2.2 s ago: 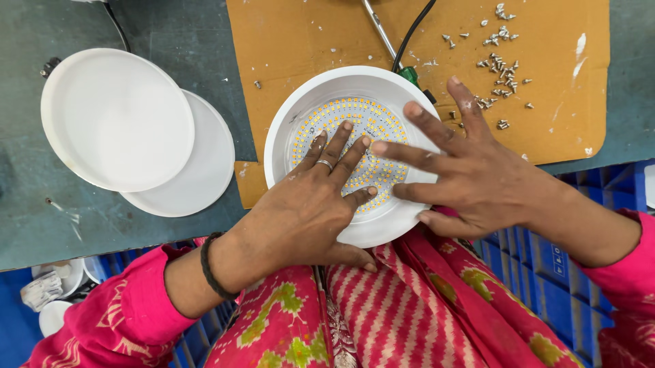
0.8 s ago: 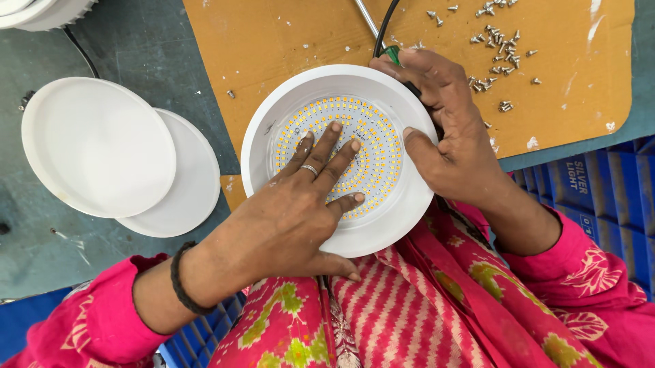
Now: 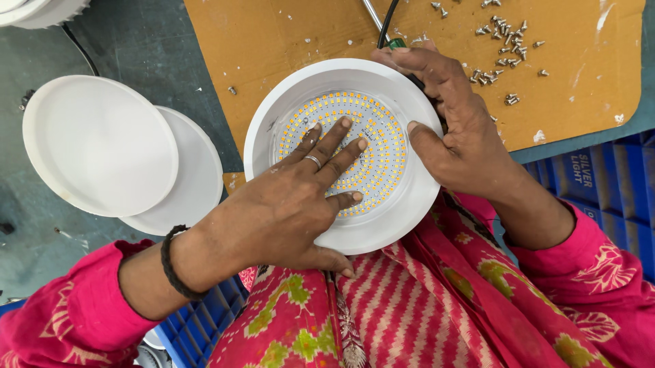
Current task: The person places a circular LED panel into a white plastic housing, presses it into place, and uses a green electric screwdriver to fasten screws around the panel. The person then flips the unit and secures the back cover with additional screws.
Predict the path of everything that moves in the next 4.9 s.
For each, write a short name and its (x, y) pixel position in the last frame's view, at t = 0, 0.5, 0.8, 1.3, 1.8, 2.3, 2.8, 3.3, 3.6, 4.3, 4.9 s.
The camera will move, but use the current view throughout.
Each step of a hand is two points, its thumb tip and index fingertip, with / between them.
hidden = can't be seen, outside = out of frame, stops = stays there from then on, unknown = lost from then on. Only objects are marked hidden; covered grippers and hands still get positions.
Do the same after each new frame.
white round plastic housing: (343, 156) (345, 163) (344, 164) (353, 156) (359, 135) (368, 141) (366, 148) (360, 151) (355, 152) (348, 151) (343, 155)
circular LED panel: (342, 153) (343, 157) (342, 158) (349, 150) (349, 135) (364, 133) (363, 139) (360, 143) (356, 145) (350, 145) (347, 148)
left hand: (340, 274)/(353, 197) (335, 275)/(350, 197) (336, 271)/(348, 197) (349, 257)/(349, 189) (387, 213)/(364, 154) (444, 235)/(390, 141) (435, 236)/(380, 150) (424, 242)/(380, 155) (414, 244)/(375, 159) (395, 250)/(369, 162) (379, 257)/(354, 171)
right hand: (417, 127)/(407, 63) (417, 128)/(399, 62) (415, 127)/(397, 62) (418, 120)/(413, 46) (416, 100)/(453, 11) (434, 113)/(408, 51) (440, 120)/(411, 62) (438, 125)/(405, 70) (433, 126)/(398, 76) (428, 124)/(391, 73) (417, 128)/(393, 76)

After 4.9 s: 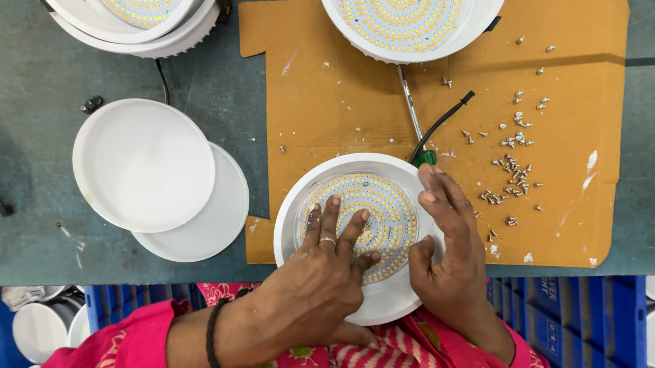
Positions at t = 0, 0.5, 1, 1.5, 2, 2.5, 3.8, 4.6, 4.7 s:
white round plastic housing: (359, 238) (370, 222) (365, 227) (365, 227) (370, 224) (361, 240) (367, 240) stops
circular LED panel: (360, 229) (364, 214) (356, 222) (356, 222) (364, 218) (359, 230) stops
left hand: (367, 347)/(362, 252) (380, 329)/(381, 238) (276, 238)/(264, 243) (296, 237)/(283, 229) (383, 320)/(348, 201) (362, 343)/(343, 219) (347, 327)/(347, 213) (353, 324)/(351, 214) (353, 322)/(355, 212)
right hand: (431, 235)/(425, 192) (418, 221)/(459, 198) (452, 251)/(470, 232) (519, 240)/(521, 245) (377, 254)/(392, 197) (380, 279)/(390, 220) (383, 276)/(389, 232) (387, 277)/(389, 244) (387, 278)/(389, 245)

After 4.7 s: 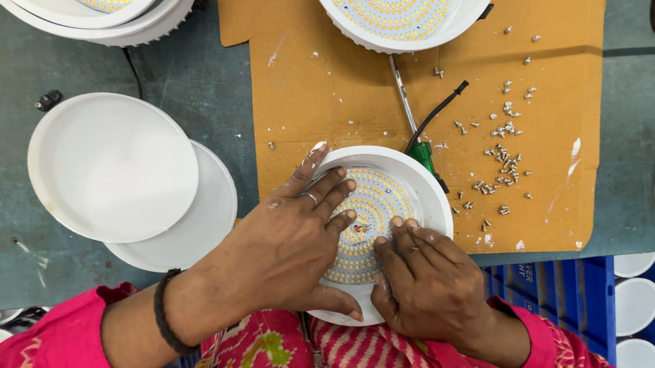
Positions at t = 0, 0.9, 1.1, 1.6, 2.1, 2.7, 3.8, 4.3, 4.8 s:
left hand: (351, 319)/(347, 207) (362, 317)/(349, 205) (358, 313)/(344, 207) (361, 315)/(344, 213) (361, 315)/(339, 220) (359, 316)/(343, 204) (372, 351)/(339, 221) (389, 354)/(337, 222) (399, 349)/(339, 228)
right hand: (382, 272)/(383, 238) (381, 269)/(389, 257) (378, 270)/(388, 258) (375, 272)/(385, 260) (372, 273)/(383, 261) (365, 285)/(376, 248) (371, 293)/(394, 262) (377, 286)/(396, 254) (381, 280)/(397, 249)

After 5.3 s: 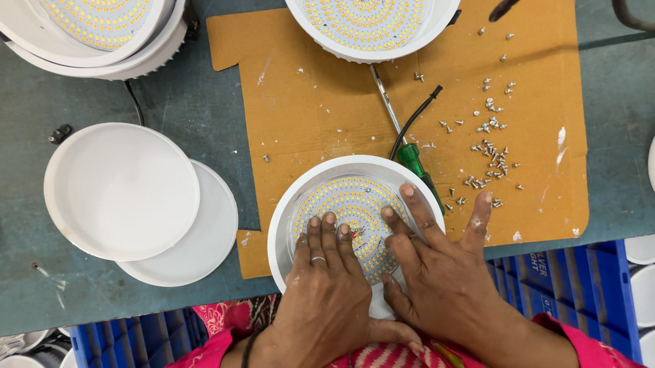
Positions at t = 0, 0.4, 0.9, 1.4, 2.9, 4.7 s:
white round plastic housing: (356, 243) (357, 242) (357, 239) (353, 223) (357, 226) (350, 215)
left hand: (414, 344)/(340, 234) (418, 345)/(341, 236) (421, 343)/(341, 237) (402, 298)/(338, 224) (220, 258)/(184, 235) (294, 216)/(272, 165)
right hand: (386, 274)/(396, 244) (393, 269)/(395, 233) (395, 264)/(396, 229) (408, 240)/(390, 211) (606, 198)/(623, 183) unknown

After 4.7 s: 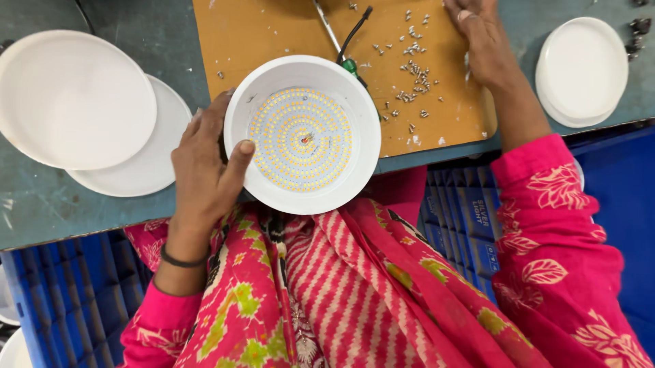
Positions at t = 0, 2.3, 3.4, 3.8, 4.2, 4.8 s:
white round plastic housing: (302, 135) (256, 150) stops
left hand: (251, 134)/(228, 94) (332, 92)/(315, 85) (323, 119)/(310, 81) (321, 120)/(316, 78) (312, 120)/(319, 75) (387, 181)/(336, 120)

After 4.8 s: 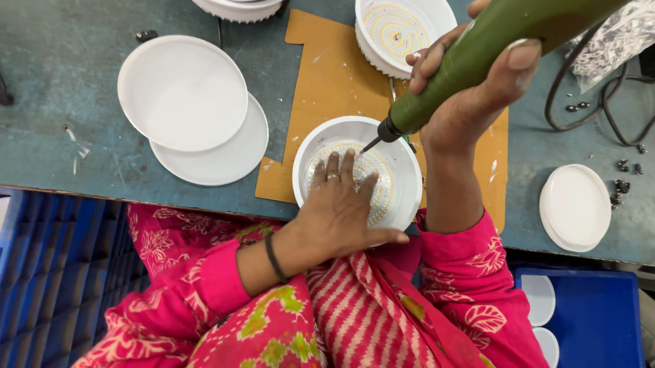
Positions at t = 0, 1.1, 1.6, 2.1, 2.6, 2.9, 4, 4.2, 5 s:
green electric screwdriver: (481, 53) (515, 83) (513, 77) (513, 78) (515, 75) (521, 71) (542, 173) (544, 178) hidden
white round plastic housing: (357, 181) (357, 181) (357, 181) (357, 181) (357, 181) (357, 181) (357, 181) (357, 181) (340, 209)
circular LED panel: (350, 184) (347, 194) (348, 193) (347, 194) (347, 192) (348, 190) (333, 191) (333, 191) (333, 212)
left hand: (400, 240)/(367, 176) (383, 273)/(359, 201) (395, 288)/(363, 191) (409, 288)/(359, 219) (425, 277)/(369, 226) (427, 270)/(368, 222) (309, 97)/(303, 92) (303, 96)/(289, 101) (306, 170)/(312, 138)
right hand: (529, 57)/(470, 27) (580, 111)/(520, 59) (582, 109)/(504, 52) (573, 121)/(501, 56) (561, 119)/(482, 57) (563, 116)/(484, 55) (618, 200)/(595, 126) (601, 191)/(605, 130) (332, 237)/(291, 232)

